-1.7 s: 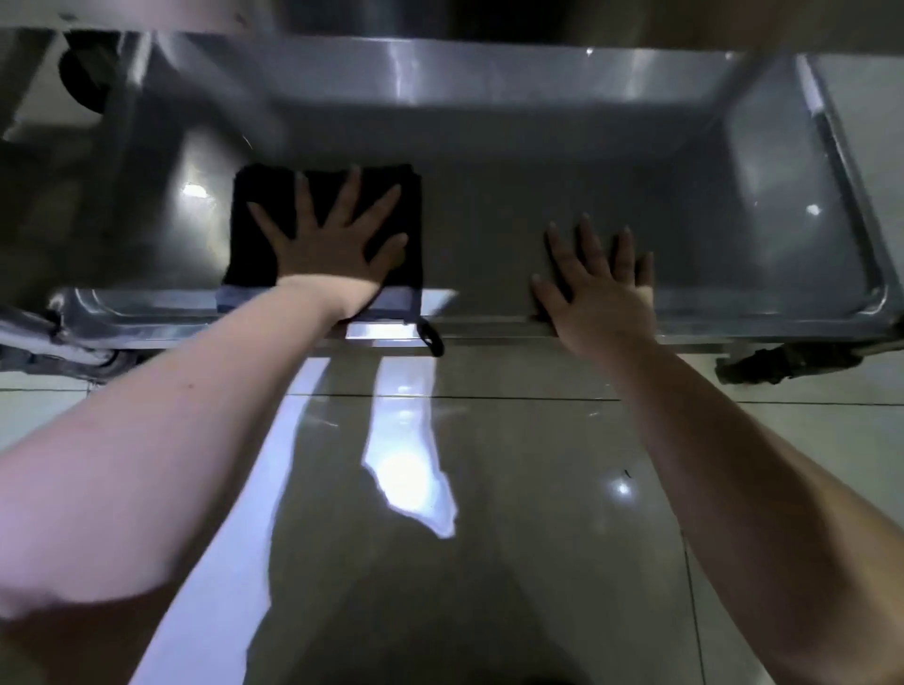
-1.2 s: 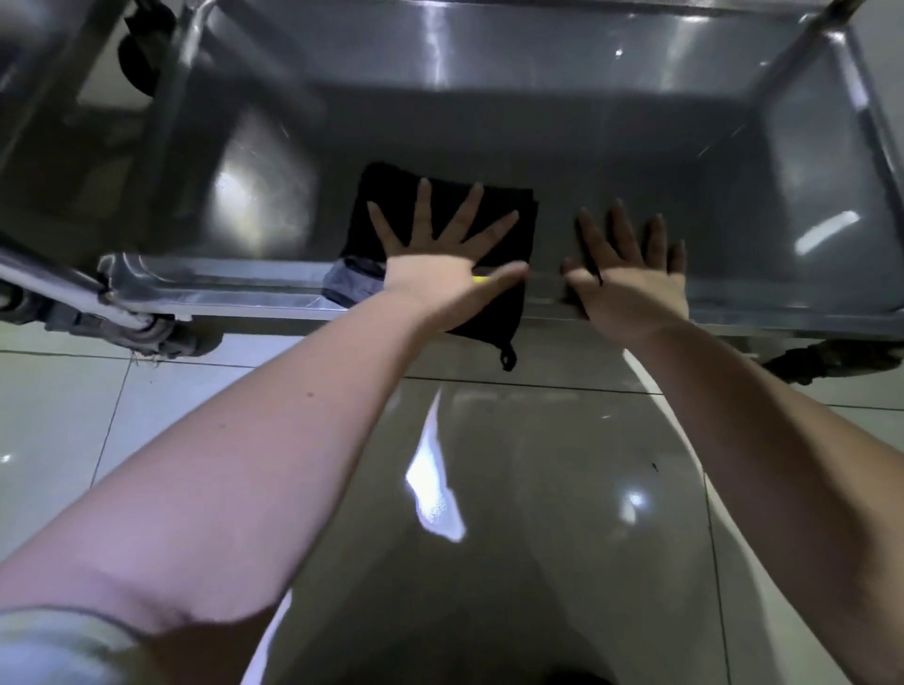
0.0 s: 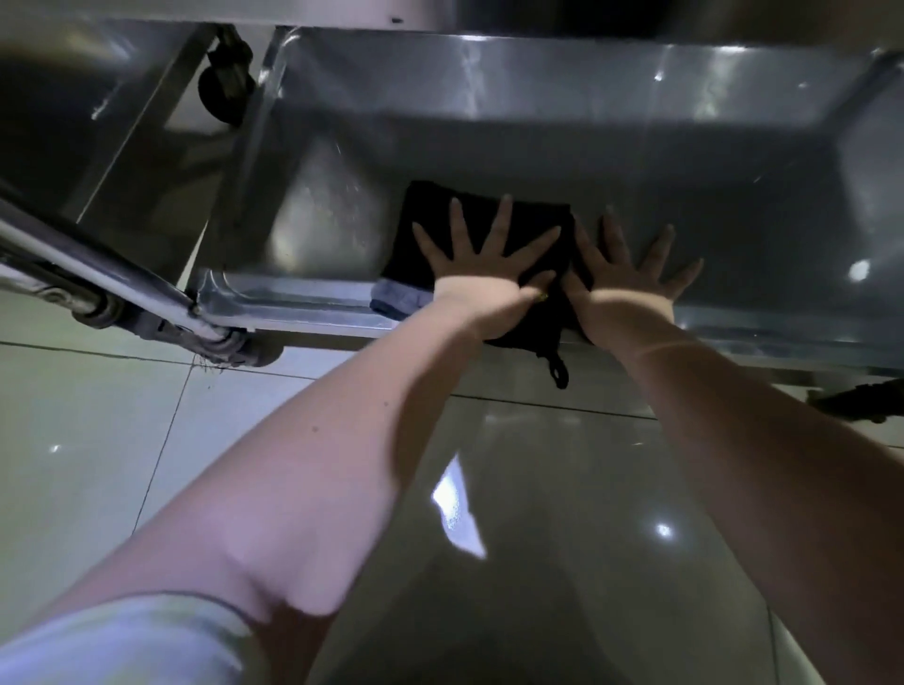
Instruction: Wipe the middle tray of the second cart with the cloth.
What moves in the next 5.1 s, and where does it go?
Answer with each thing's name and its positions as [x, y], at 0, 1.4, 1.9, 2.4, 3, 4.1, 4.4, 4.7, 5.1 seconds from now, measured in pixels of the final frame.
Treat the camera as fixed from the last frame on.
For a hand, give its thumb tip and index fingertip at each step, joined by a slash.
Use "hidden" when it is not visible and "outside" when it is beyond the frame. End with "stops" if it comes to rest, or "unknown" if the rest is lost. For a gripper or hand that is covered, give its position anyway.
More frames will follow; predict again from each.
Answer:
dark folded cloth with a yellow patch: [477, 264] [306, 282] [332, 174] [319, 175] [306, 271] [444, 236] [488, 153] [454, 239] [434, 177]
left hand: [552, 277]/[553, 228] [373, 281]/[367, 231] [404, 162]/[389, 120] [385, 170]/[377, 130] [371, 273]/[366, 222] [515, 245]/[511, 192] [562, 150]/[546, 106] [516, 257]/[517, 203] [501, 168]/[482, 127]
right hand: [561, 269]/[577, 218] [473, 257]/[480, 206] [475, 259]/[478, 206] [472, 259]/[478, 206] [473, 258]/[482, 206] [577, 243]/[602, 190] [582, 238]/[602, 189] [587, 234]/[606, 185] [580, 236]/[598, 186]

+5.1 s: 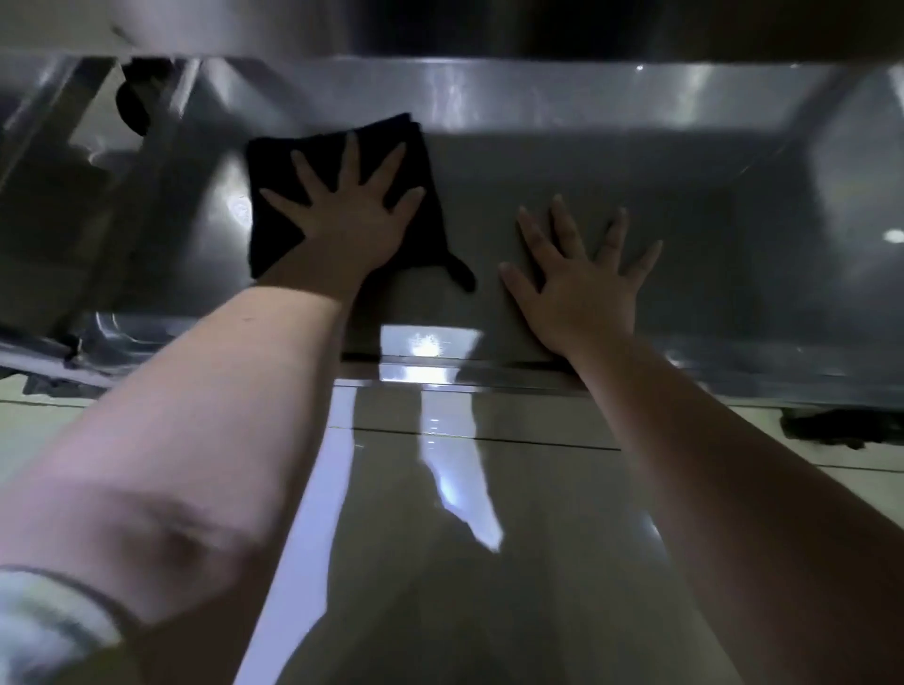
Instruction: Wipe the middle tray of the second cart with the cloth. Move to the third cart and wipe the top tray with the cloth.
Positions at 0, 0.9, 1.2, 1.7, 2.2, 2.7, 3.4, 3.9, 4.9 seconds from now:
dark folded cloth with a yellow patch: [345, 201] [421, 300] [484, 304] [390, 288] [643, 334] [624, 356] hidden hidden hidden
left hand: [419, 189]/[397, 143] [500, 319]/[493, 253] [581, 324]/[566, 258] [473, 304]/[451, 239] [659, 332]/[664, 283] [594, 310]/[564, 295] unknown
right hand: [505, 263]/[526, 206] [593, 289]/[600, 234] [691, 304]/[719, 248] [690, 302]/[716, 247] [718, 276]/[734, 235] [700, 315]/[708, 247] unknown

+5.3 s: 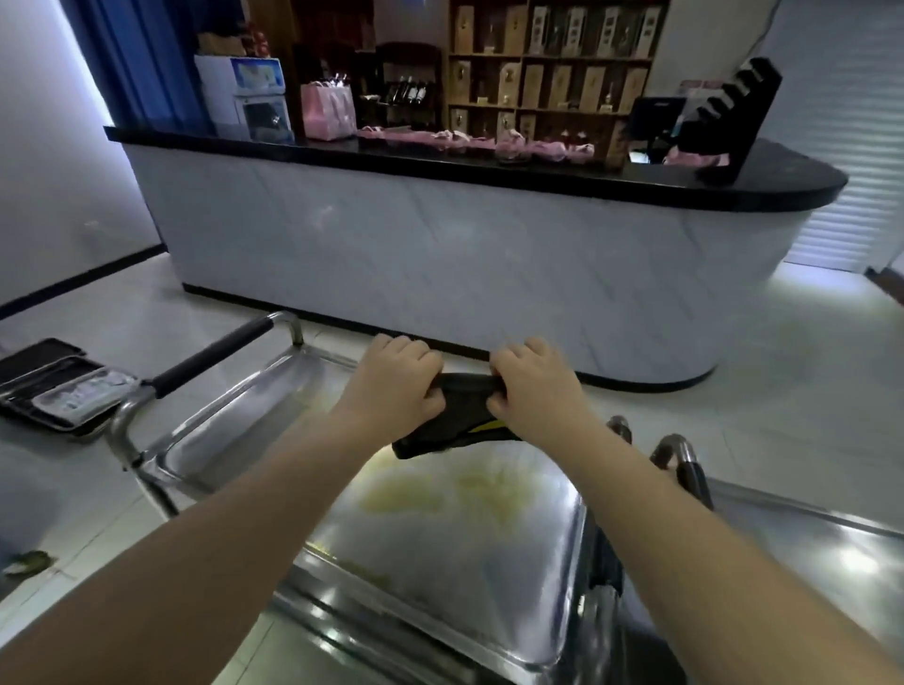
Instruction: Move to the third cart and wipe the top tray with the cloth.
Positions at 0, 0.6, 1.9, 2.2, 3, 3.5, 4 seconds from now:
dark folded cloth with a yellow patch: [460, 414] [441, 517] [509, 617] [456, 530] [483, 452] [469, 470] [562, 469]
left hand: [432, 393]/[418, 391] [424, 500]/[434, 498] [413, 482]/[430, 462] [411, 477]/[429, 459] [410, 470]/[418, 442] stops
right hand: [498, 401]/[505, 386] [485, 530]/[483, 518] [489, 587]/[528, 571] [433, 507]/[461, 485] [458, 433]/[480, 419] [446, 451]/[467, 433] [538, 454]/[565, 442]

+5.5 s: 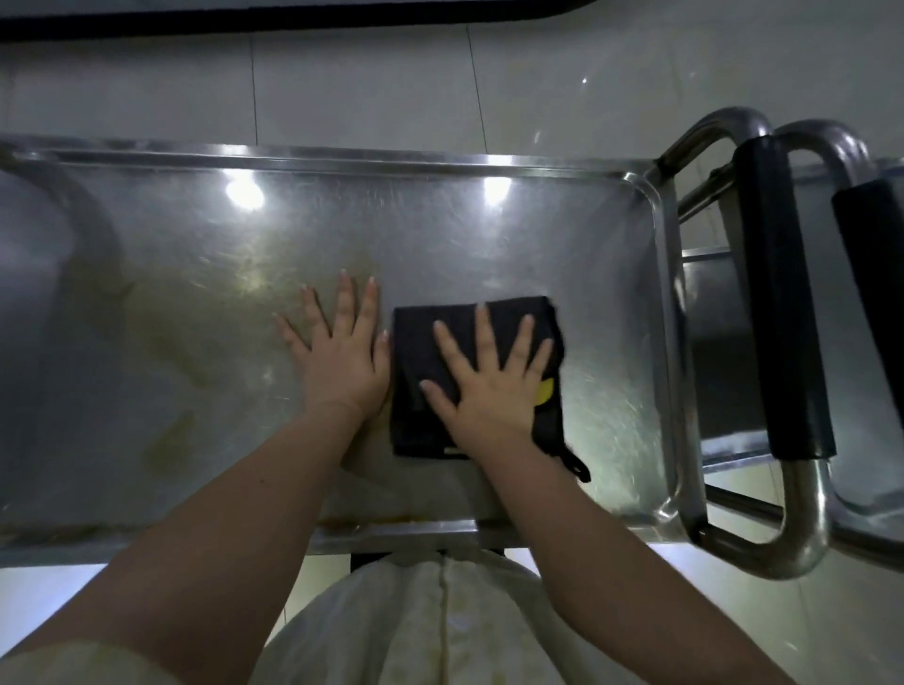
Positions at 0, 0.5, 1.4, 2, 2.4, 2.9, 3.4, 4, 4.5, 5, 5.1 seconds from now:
dark folded cloth with a yellow patch: [477, 379] [578, 412] [469, 447] [646, 464] [396, 462] [591, 446] [460, 453] [347, 445] [439, 449] [466, 436] [492, 439]
left hand: [380, 331]/[365, 281] [385, 328]/[369, 279] [383, 330]/[369, 282] [299, 386]/[299, 335] [276, 392]/[275, 346] [280, 392]/[280, 345] [264, 404]/[266, 357] [249, 390]/[252, 337] [224, 317]/[226, 268] [224, 310]/[227, 262] [224, 307]/[227, 260]
right hand: [431, 377]/[450, 324] [533, 391]/[567, 353] [425, 450]/[448, 390] [609, 458]/[631, 406] [345, 464]/[369, 404] [547, 439]/[572, 388] [425, 463]/[436, 407] [295, 449]/[316, 390] [392, 447]/[418, 393] [427, 436]/[454, 383] [455, 434]/[485, 384]

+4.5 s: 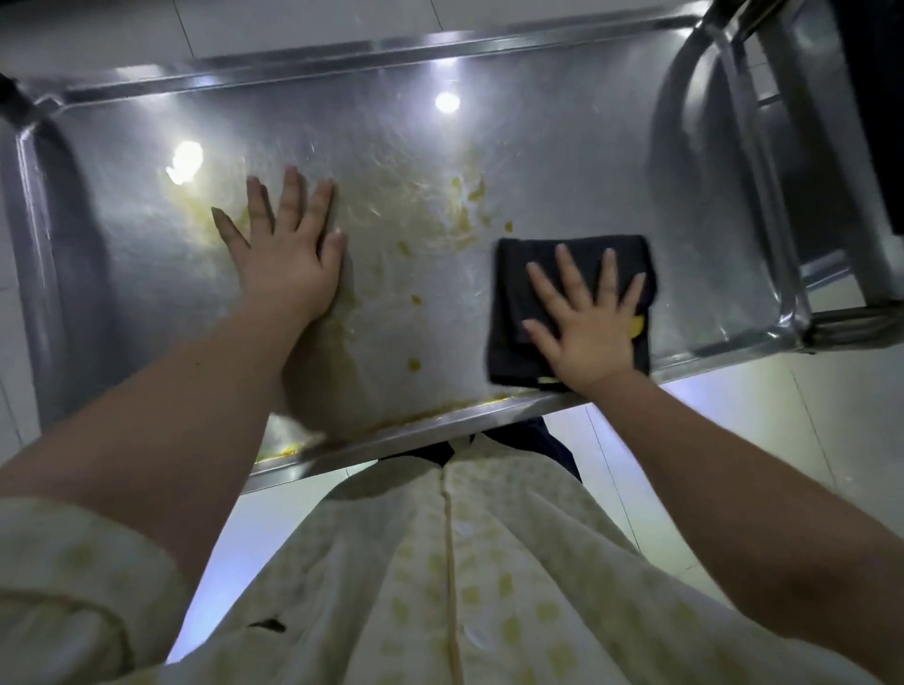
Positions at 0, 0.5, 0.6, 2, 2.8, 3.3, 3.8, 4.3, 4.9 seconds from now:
dark folded cloth with a yellow patch: [571, 311] [591, 295] [615, 292] [460, 211] [494, 90] [410, 156] [502, 204] [627, 271] [620, 293]
left hand: [335, 230]/[321, 181] [334, 222]/[320, 174] [333, 220]/[320, 172] [330, 217]/[316, 169] stops
right hand: [526, 321]/[535, 267] [554, 304]/[563, 252] [579, 296]/[591, 248] [422, 229]/[418, 177] [452, 100]/[456, 48] [363, 178]/[359, 123] [456, 200]/[478, 152] [587, 255]/[616, 223] [587, 308]/[590, 254]

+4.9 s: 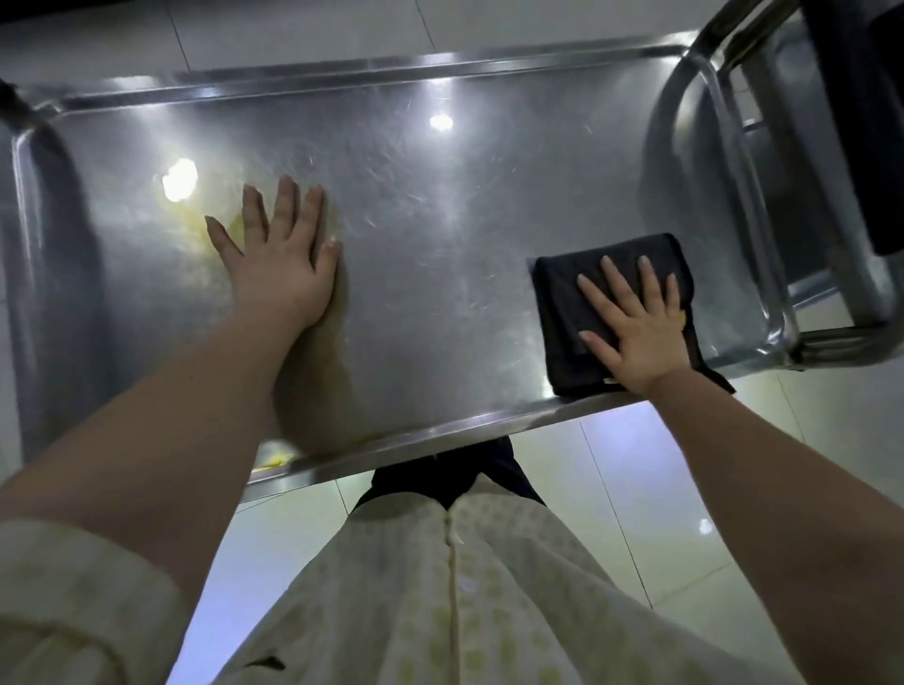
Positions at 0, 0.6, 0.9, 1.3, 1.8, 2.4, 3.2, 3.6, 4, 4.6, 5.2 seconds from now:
dark folded cloth with a yellow patch: [616, 315] [380, 353] [321, 354] [237, 337] [137, 416] [168, 449] [142, 472] [411, 396] [148, 433] [179, 440] [121, 201]
left hand: [329, 238]/[312, 189] [367, 297]/[353, 243] [375, 337]/[339, 281] [310, 307]/[248, 262] [211, 393]/[153, 341] [246, 431]/[184, 371] [224, 468]/[164, 391] [488, 398]/[433, 328] [230, 413]/[160, 351] [258, 415]/[189, 355] [207, 191]/[151, 126]
right hand: [584, 329]/[586, 276] [440, 294]/[451, 249] [452, 303]/[462, 258] [434, 313]/[442, 264] [438, 317]/[444, 268] [437, 318]/[443, 268] [437, 316]/[445, 265] [467, 306]/[450, 261] [449, 308]/[446, 261] [353, 272]/[365, 213] [351, 264]/[368, 207]

